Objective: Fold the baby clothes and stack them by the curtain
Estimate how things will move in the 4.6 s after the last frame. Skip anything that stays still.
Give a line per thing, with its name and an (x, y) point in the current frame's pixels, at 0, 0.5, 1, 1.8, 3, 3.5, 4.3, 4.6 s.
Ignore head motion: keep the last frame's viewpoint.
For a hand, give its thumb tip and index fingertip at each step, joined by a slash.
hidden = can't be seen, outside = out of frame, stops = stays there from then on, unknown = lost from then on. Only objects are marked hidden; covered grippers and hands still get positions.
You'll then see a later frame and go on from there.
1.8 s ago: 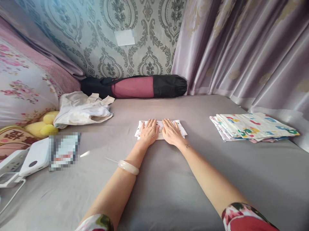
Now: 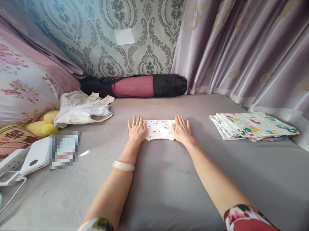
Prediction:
left hand: (145, 123)/(143, 118) (145, 123)/(144, 120) (126, 117)/(131, 118) (125, 122)/(126, 120) stops

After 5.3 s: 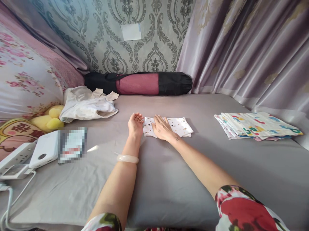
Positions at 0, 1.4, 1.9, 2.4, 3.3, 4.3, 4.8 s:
folded white baby garment with small colored dots: (168, 126) (168, 126) (168, 126) (168, 126) (168, 127) (187, 124) (236, 119)
left hand: (136, 113)/(138, 114) (164, 127)/(163, 120) (159, 123)/(156, 118) (158, 124)/(156, 120) (148, 124)/(145, 126) (167, 116)/(162, 118) (213, 110)/(205, 111)
right hand: (153, 123)/(154, 117) (169, 125)/(169, 119) (176, 122)/(178, 116) (176, 124)/(176, 118) (185, 125)/(187, 127) (201, 118)/(208, 119) (248, 114)/(254, 114)

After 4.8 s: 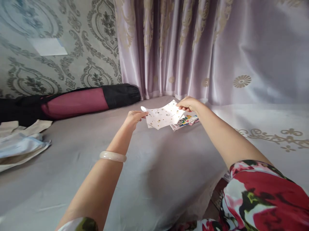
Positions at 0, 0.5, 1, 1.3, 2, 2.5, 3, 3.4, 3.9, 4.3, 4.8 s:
folded white baby garment with small colored dots: (163, 116) (185, 107) (191, 108) (189, 110) (186, 114) stops
left hand: (150, 112)/(146, 115) (174, 105)/(172, 108) (180, 107)/(178, 110) (179, 111)/(177, 114) (185, 118)/(184, 115) (185, 125)/(185, 118) (144, 134)/(143, 126) (106, 143)/(104, 138) (105, 142)/(104, 138) (98, 143)/(101, 143) (92, 143)/(97, 143)
right hand: (176, 108)/(178, 108) (196, 100)/(197, 101) (202, 99)/(202, 100) (202, 102)/(201, 102) (196, 104)/(196, 104) (196, 107)/(196, 108) (181, 108)/(182, 108) (179, 110)/(182, 110) (173, 114)/(173, 108) (144, 130)/(144, 126) (120, 140)/(120, 137)

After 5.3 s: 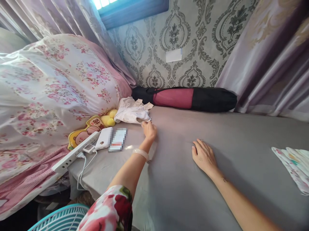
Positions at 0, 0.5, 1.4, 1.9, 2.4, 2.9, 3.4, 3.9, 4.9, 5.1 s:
white baby top with blue trim and ties: (132, 114) (133, 114) (170, 131) (177, 136) (184, 135) (199, 138) (194, 146) (191, 146) (197, 149) (204, 147)
left hand: (153, 125)/(152, 123) (141, 120)/(137, 118) (185, 123)/(185, 120) (174, 134)/(176, 132) (186, 152)/(188, 139) (173, 134)/(176, 131) (177, 137)/(176, 132) (183, 132)/(180, 134) (189, 137)/(184, 140) (182, 130)/(186, 141)
right hand: (194, 147)/(193, 142) (195, 147)/(193, 143) (197, 148)/(197, 137) (192, 150)/(204, 133) (214, 138)/(210, 136) (232, 136)/(234, 138) (235, 151)/(233, 151) (206, 144)/(202, 136) (219, 140)/(213, 141) (227, 136)/(222, 137)

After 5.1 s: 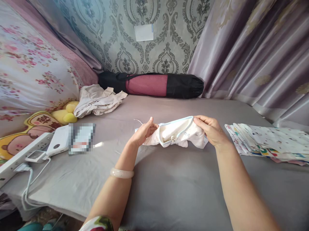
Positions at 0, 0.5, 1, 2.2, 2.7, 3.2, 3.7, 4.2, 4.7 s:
white baby top with blue trim and ties: (175, 132) (179, 133) (174, 133) (181, 113) (178, 106) (178, 107) (179, 118) (186, 119) (181, 118)
left hand: (154, 118)/(159, 129) (167, 133)/(167, 129) (160, 123)/(157, 126) (146, 75)/(148, 75) (155, 80)/(155, 84) (160, 88)/(156, 92) (160, 95)/(157, 99) (161, 92)/(160, 97) (159, 91)/(158, 96)
right hand: (193, 119)/(190, 120) (195, 119)/(194, 122) (192, 125)/(190, 125) (221, 82)/(215, 86) (215, 84)/(210, 91) (212, 96)/(209, 101) (216, 99)/(210, 104) (215, 98)/(206, 101) (219, 103)/(207, 105)

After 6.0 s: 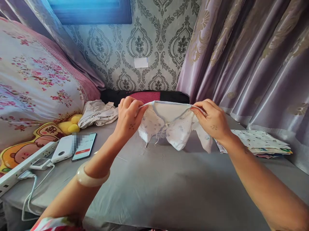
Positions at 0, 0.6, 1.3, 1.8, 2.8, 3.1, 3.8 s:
white baby top with blue trim and ties: (169, 124) (166, 148) (163, 148) (162, 143) (163, 141) stops
left hand: (146, 107)/(144, 107) (150, 120)/(148, 122) (154, 126)/(152, 127) (154, 122)/(153, 123) unknown
right hand: (192, 109)/(191, 109) (178, 122)/(178, 123) (173, 128)/(173, 130) (172, 124)/(172, 126) (186, 137)/(188, 138) (191, 140)/(192, 140) (200, 130)/(196, 127)

